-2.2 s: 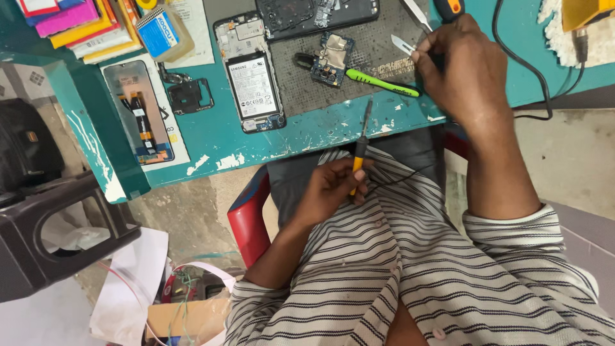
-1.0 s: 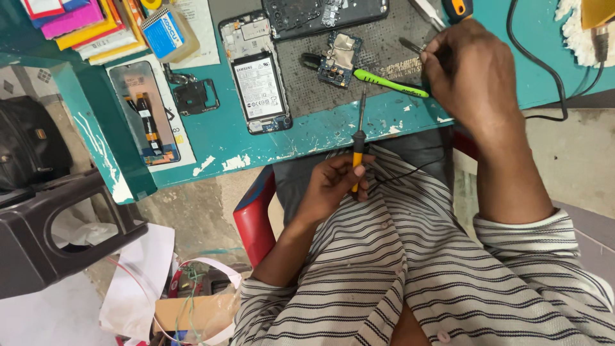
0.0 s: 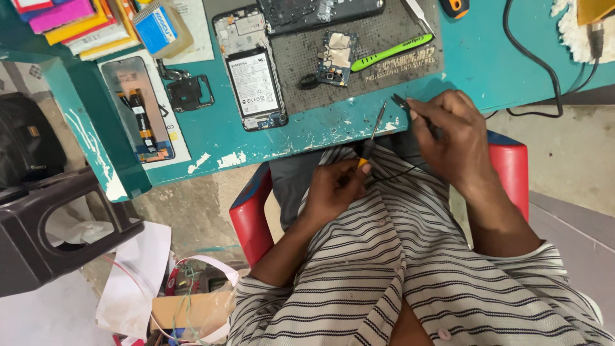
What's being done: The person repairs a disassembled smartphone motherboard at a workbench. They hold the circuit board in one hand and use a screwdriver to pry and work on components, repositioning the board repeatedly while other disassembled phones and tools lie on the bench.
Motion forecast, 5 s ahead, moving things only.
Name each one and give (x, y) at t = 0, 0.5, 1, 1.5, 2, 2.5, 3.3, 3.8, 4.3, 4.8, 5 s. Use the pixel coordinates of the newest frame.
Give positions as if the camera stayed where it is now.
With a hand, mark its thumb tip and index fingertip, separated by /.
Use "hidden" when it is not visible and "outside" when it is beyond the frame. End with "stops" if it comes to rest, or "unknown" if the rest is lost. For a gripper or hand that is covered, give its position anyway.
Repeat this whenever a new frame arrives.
small steel scalpel blade: (402, 103) (384, 109) (383, 103) (385, 100) (386, 101) (385, 103) (390, 101) (391, 101) (394, 107) (397, 107) (402, 98)
left hand: (367, 169)/(367, 176) (361, 169)/(373, 176) (358, 165)/(372, 175) (365, 166)/(375, 173) (362, 164)/(375, 173) (358, 161)/(374, 175) (363, 162)/(375, 175) (371, 168)/(378, 170) (376, 168)/(372, 169) (373, 170)/(366, 160) (373, 171)/(366, 164)
right hand: (416, 116)/(411, 99) (401, 121)/(390, 101) (401, 116)/(390, 97) (403, 117)/(392, 95) (403, 115)/(394, 95) (405, 119)/(394, 100) (409, 116)/(397, 98) (411, 113)/(402, 95) (414, 118)/(403, 102) stops

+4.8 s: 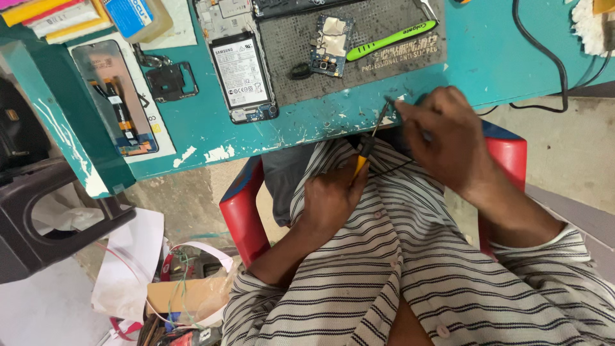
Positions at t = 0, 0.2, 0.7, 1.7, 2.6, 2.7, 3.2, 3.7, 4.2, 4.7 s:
yellow-handled soldering iron: (366, 149) (366, 148) (366, 146) (364, 145) (331, 132) (341, 116) (438, 108) (519, 56) (508, 38) (403, 47)
small steel scalpel blade: (392, 103) (398, 94) (398, 87) (400, 91) (481, 10) stops
blue phone motherboard: (331, 46) (331, 46) (331, 46) (331, 46) (331, 46) (331, 46) (331, 46) (335, 42) (332, 15) (315, 8)
left hand: (366, 167)/(359, 157) (366, 169)/(359, 161) (366, 166)/(360, 161) (364, 166)/(357, 157) (351, 149)/(353, 148) (361, 140)/(372, 133) (453, 146)/(453, 134) (353, 48)/(307, 35) (346, 22)/outside outside
right hand: (410, 115)/(402, 100) (410, 113)/(402, 97) (410, 103)/(404, 87) (412, 105)/(404, 91) (456, 115)/(456, 105) (385, 256)/(377, 235) (445, 148)/(473, 100) (550, 79)/(531, 56) (546, 60)/(517, 45) (391, 55)/(416, 44)

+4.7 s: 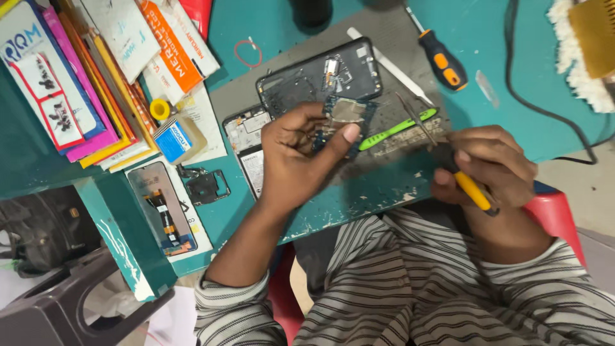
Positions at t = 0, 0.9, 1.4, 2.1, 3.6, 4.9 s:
yellow-handled soldering iron: (446, 159) (432, 172) (420, 174) (415, 171) stops
left hand: (353, 131)/(348, 114) (350, 126)/(334, 108) (340, 116)/(336, 98) (343, 117)/(340, 102) (345, 120)/(340, 104) (346, 120)/(342, 108)
right hand: (434, 167)/(460, 155) (412, 167)/(443, 173) (399, 176)/(426, 177) (395, 177)/(419, 176) stops

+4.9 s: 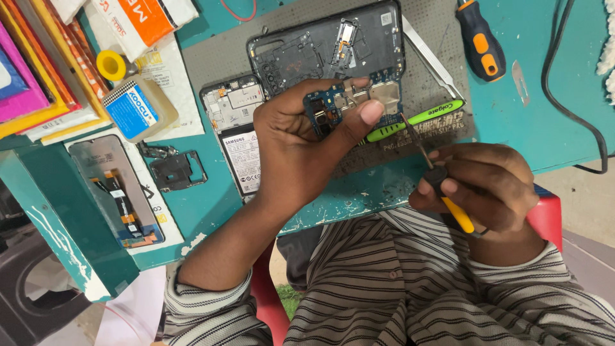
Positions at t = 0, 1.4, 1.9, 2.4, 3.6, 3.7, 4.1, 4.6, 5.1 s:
yellow-handled soldering iron: (438, 180) (430, 181) (433, 177) (435, 176) (443, 177) (442, 177) (443, 180) (445, 181) (471, 186)
blue phone motherboard: (354, 104) (351, 105) (360, 121) (360, 121) (362, 122) (362, 122) (360, 123) (363, 124) (365, 116)
left hand: (371, 110)/(366, 93) (364, 108)/(353, 107) (370, 124)/(346, 119) (367, 124)/(346, 119) (369, 124)/(348, 122) (369, 125)/(348, 121) (368, 126)/(346, 122) (372, 128)/(348, 124) (367, 123)/(351, 115)
right hand: (412, 177)/(450, 187) (417, 173)/(442, 187) (419, 169)/(444, 183) (418, 169)/(444, 182) (427, 168)/(456, 176) (426, 170)/(455, 177) (424, 175)/(455, 180) (427, 177)/(460, 183) (447, 194)/(489, 183)

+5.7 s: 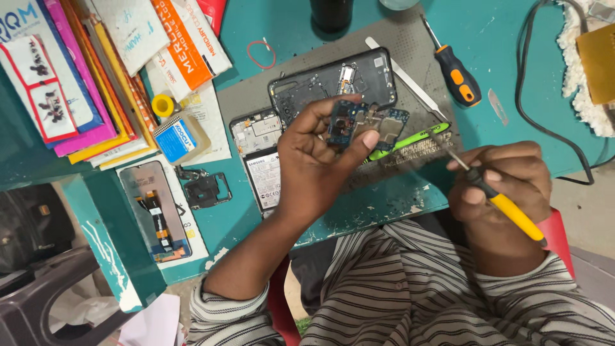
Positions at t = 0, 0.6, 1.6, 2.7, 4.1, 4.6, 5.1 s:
yellow-handled soldering iron: (480, 183) (464, 191) stops
left hand: (369, 137)/(356, 105) (368, 137)/(360, 119) stops
right hand: (466, 190)/(488, 172) (455, 194)/(476, 182) (456, 199)/(474, 179) (455, 195)/(476, 182) stops

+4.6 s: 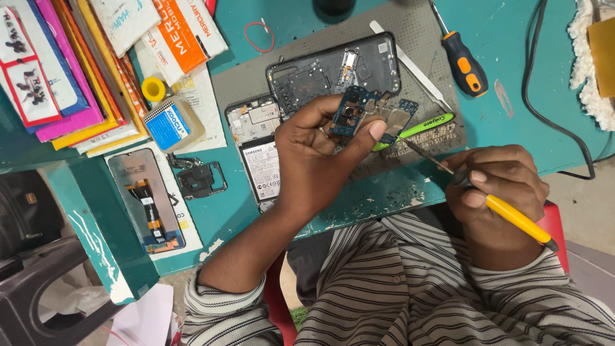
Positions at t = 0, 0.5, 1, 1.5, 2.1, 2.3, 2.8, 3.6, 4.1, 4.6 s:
yellow-handled soldering iron: (468, 183) (468, 183) (470, 181) (479, 177) (503, 176) (502, 168) (453, 181) (447, 180) stops
blue phone motherboard: (375, 113) (375, 113) (375, 113) (375, 114) (365, 102) (360, 92) (369, 97) stops
left hand: (376, 129)/(366, 108) (376, 129)/(366, 108) (376, 130)/(366, 109) (376, 129)/(366, 108) (365, 115)/(362, 105) (365, 114)/(357, 91) (376, 130)/(353, 96) (376, 129)/(358, 99) stops
right hand: (460, 187)/(481, 172) (461, 186)/(482, 172) (464, 185)/(487, 170) (473, 182)/(493, 167) (505, 191)/(522, 166) (486, 184)/(519, 166) (435, 185)/(463, 180) (434, 179)/(459, 179) stops

